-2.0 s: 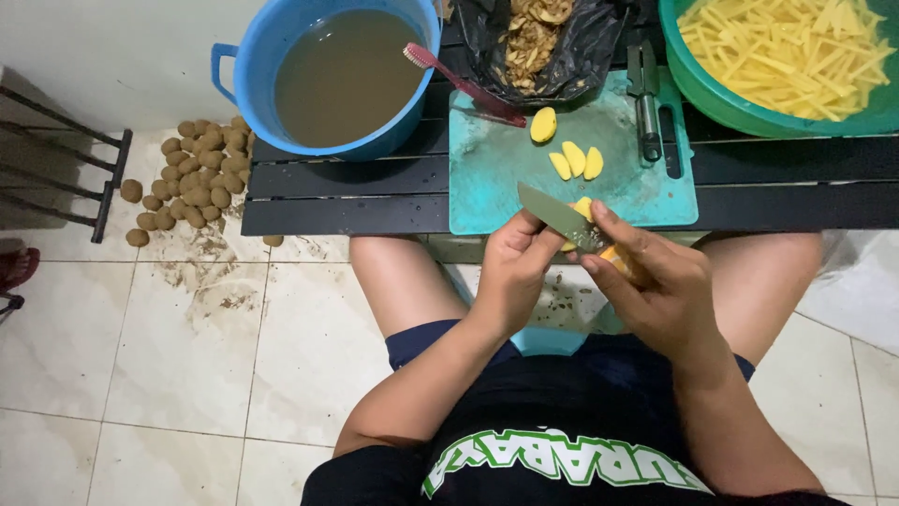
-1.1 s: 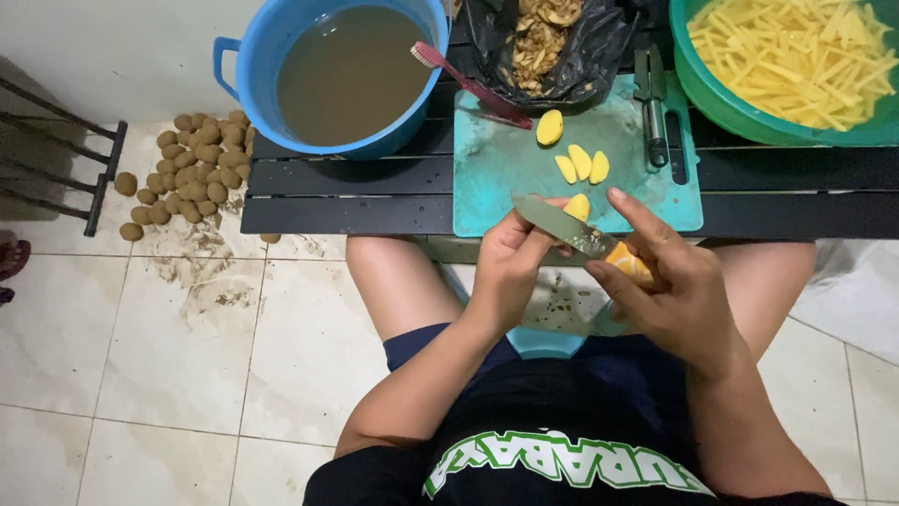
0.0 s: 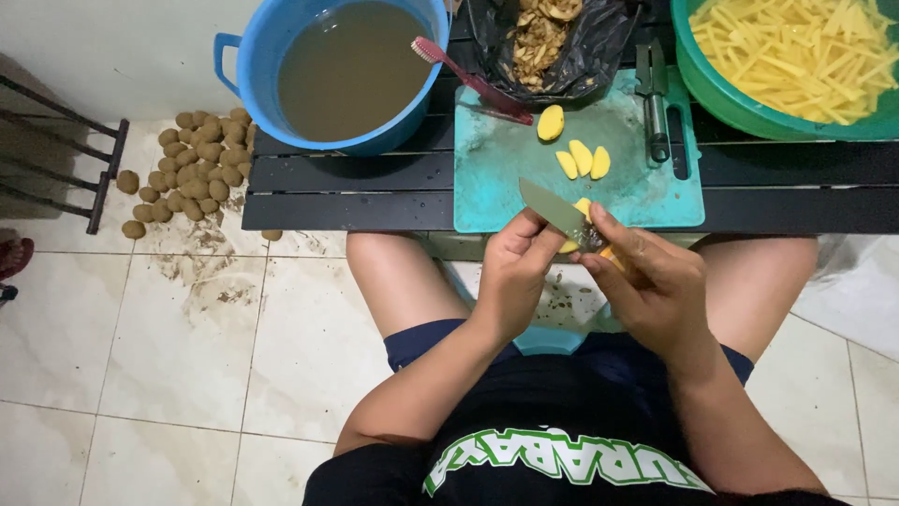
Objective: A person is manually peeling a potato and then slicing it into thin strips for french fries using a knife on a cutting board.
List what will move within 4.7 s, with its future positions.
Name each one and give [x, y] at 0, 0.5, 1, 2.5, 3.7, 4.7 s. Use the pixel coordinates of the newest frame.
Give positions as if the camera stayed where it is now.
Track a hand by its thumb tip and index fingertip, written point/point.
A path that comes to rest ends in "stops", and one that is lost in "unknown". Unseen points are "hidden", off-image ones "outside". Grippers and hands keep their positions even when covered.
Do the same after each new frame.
knife with orange handle: [579, 229] [607, 213] [589, 239] [608, 222] [410, 61] [562, 2]
yellow potato slice: [577, 224] [577, 227] [579, 227] [575, 229] [512, 187] [508, 189]
left hand: [568, 217]/[580, 213] [563, 219]/[578, 214] [563, 222]/[576, 220] [560, 225]/[573, 214] [509, 194]/[497, 190] [512, 196]/[504, 175]
right hand: [584, 256]/[594, 210] [620, 254]/[615, 206] [597, 269]/[603, 216] [629, 251]/[608, 209] [419, 54]/[402, 50] [553, 30]/[549, 35]

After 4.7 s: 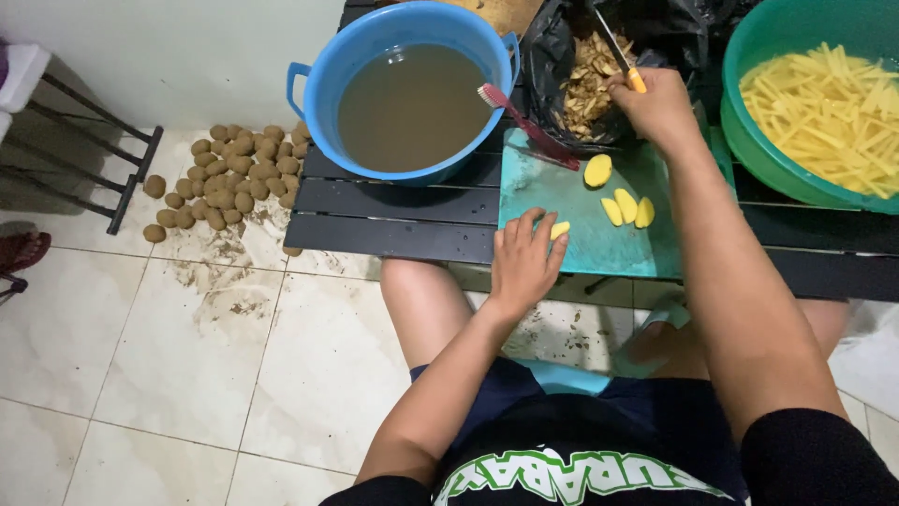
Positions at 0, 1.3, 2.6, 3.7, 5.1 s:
knife with orange handle: [622, 62] [669, 135] [635, 250] [615, 240] [611, 243]
yellow potato slice: [559, 231] [557, 231] [583, 228] stops
left hand: [565, 237]/[554, 216] [562, 243]/[549, 225] [580, 240]/[575, 228] stops
right hand: [611, 86]/[606, 89] [655, 158]/[679, 136] [644, 269]/[640, 247] [628, 257]/[619, 244] [617, 258]/[611, 250]

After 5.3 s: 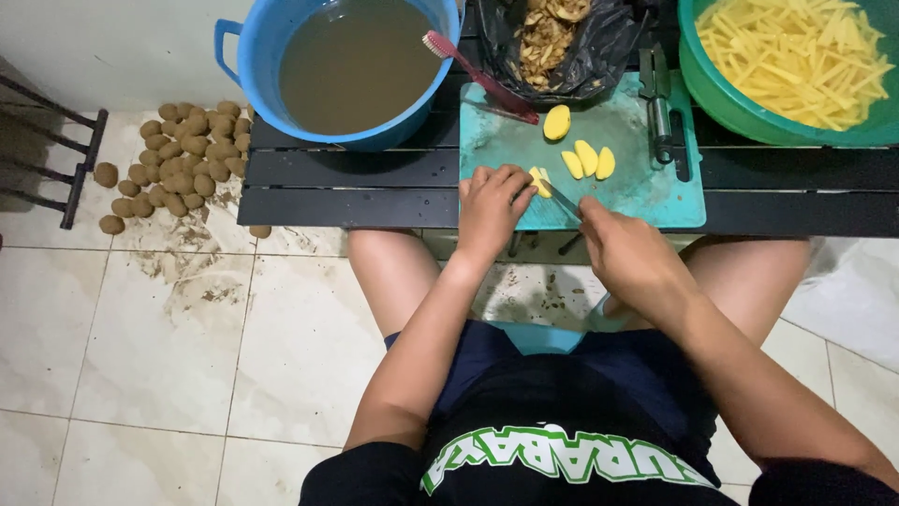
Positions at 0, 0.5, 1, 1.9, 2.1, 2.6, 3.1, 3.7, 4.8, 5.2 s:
knife with orange handle: [575, 212] [599, 224] [608, 217] [561, 200] [567, 208] [593, 229] [565, 197] [564, 202] [606, 196] [607, 199]
right hand: [588, 231]/[579, 221] [620, 246]/[613, 226] [625, 227]/[617, 224] [571, 224]/[567, 205] [582, 235]/[575, 219] [607, 267]/[609, 242] [575, 218]/[574, 209] [578, 226]/[571, 209] [622, 194]/[614, 194] [622, 195]/[619, 195]

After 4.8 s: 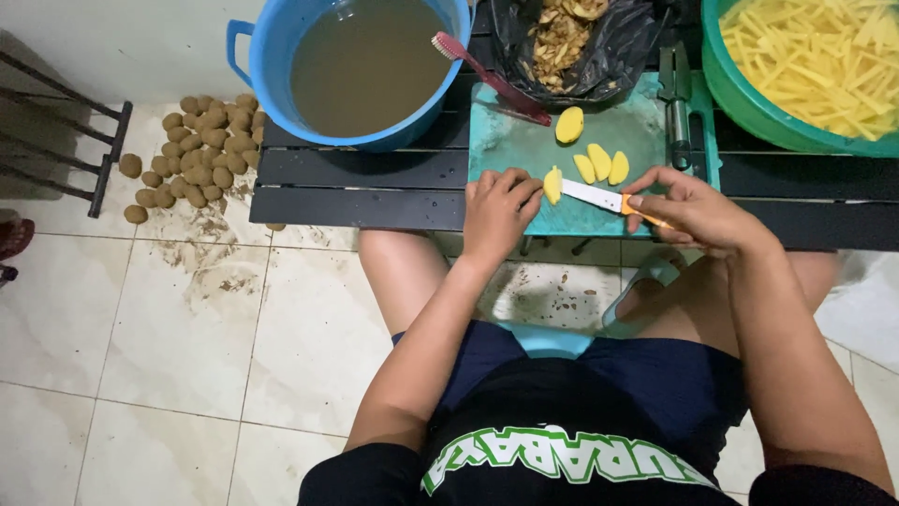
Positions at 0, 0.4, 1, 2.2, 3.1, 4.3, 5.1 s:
knife with orange handle: [615, 202] [616, 206] [881, 124] outside outside outside outside
pile of potato strips: [813, 62] [813, 62] [813, 62] [817, 65] [837, 56] [858, 55] [830, 59]
left hand: [542, 192]/[540, 187] [540, 192]/[536, 178] [537, 192]/[535, 182] [831, 154]/[885, 78] [758, 141]/[819, 99] [863, 46]/[860, 19] [804, 47]/[826, 45]
right hand: [631, 201]/[624, 201] [632, 203]/[628, 202] [869, 139]/[887, 118] outside outside outside outside

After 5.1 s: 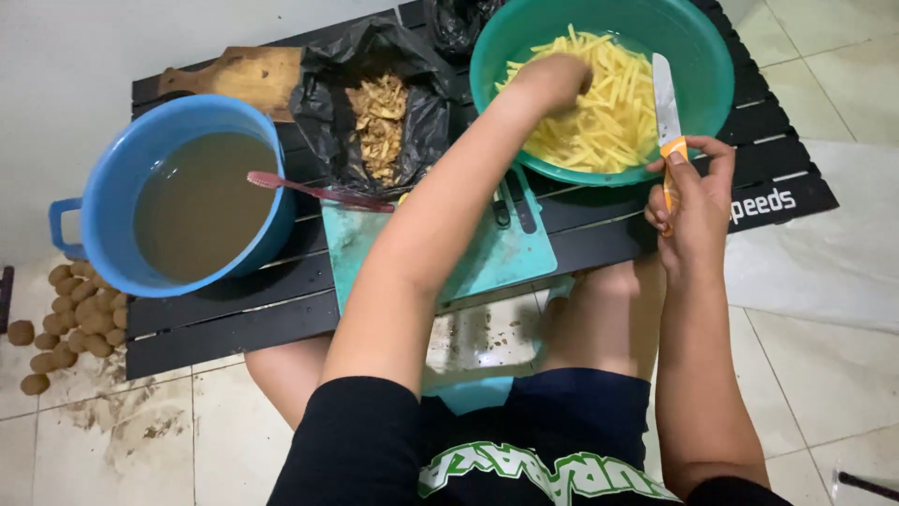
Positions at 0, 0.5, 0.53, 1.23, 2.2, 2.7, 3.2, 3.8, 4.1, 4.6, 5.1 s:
knife with orange handle: [670, 135] [649, 141] [647, 137] [630, 147] [476, 243] [415, 267] [417, 294] [413, 301] [409, 299] stops
yellow potato slice: hidden hidden hidden hidden [404, 244] [396, 263] [393, 263] [390, 264] [393, 269] stops
left hand: [566, 97]/[583, 92] [548, 115]/[561, 118] [547, 117]/[560, 119] [532, 97]/[541, 84] [385, 239]/[395, 237] [386, 262]/[393, 244] [388, 266]/[390, 251] [383, 266]/[382, 263] [386, 269]/[385, 267] [388, 274]/[385, 274] [389, 276]/[386, 277]
right hand: [673, 154]/[688, 145] [652, 158]/[668, 151] [650, 158]/[666, 152] [632, 166]/[647, 159] [494, 257]/[492, 246] [433, 283]/[427, 262] [433, 313]/[427, 279] [427, 322]/[423, 286] stops

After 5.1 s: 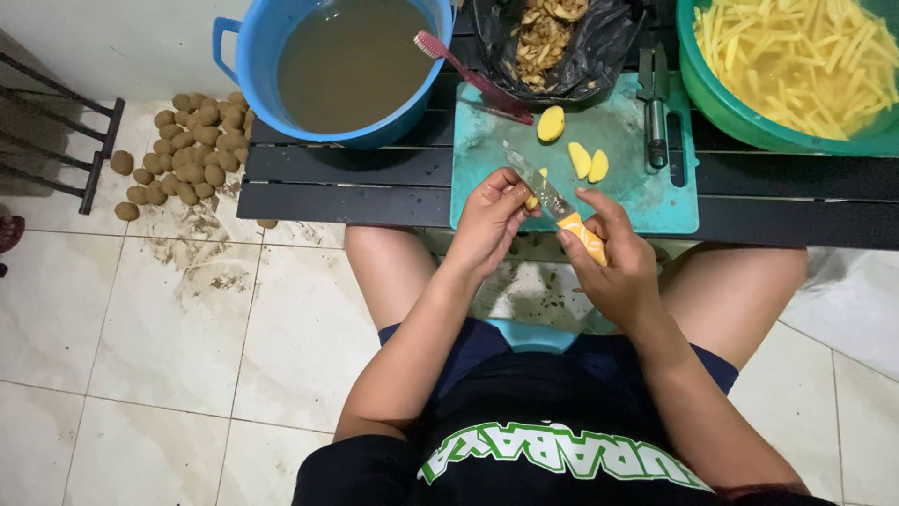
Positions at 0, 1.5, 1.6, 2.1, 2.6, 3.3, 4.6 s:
knife with orange handle: [558, 207] [593, 140] [592, 137] [614, 24] [616, 19] [554, 194] [567, 208]
yellow potato slice: [538, 188] [542, 190] [539, 189] [508, 176] [510, 169] [524, 154] [541, 155]
left hand: [529, 188]/[525, 187] [538, 179]/[551, 168] [537, 178]/[550, 167] [503, 167]/[518, 159] [502, 164]/[507, 157] [515, 158]/[514, 150] [530, 167]/[533, 151]
right hand: [568, 236]/[582, 195] [568, 180]/[604, 139] [566, 177]/[600, 139] [595, 64]/[626, 37] [606, 58]/[638, 19] [564, 219]/[584, 187] [576, 233]/[598, 198]

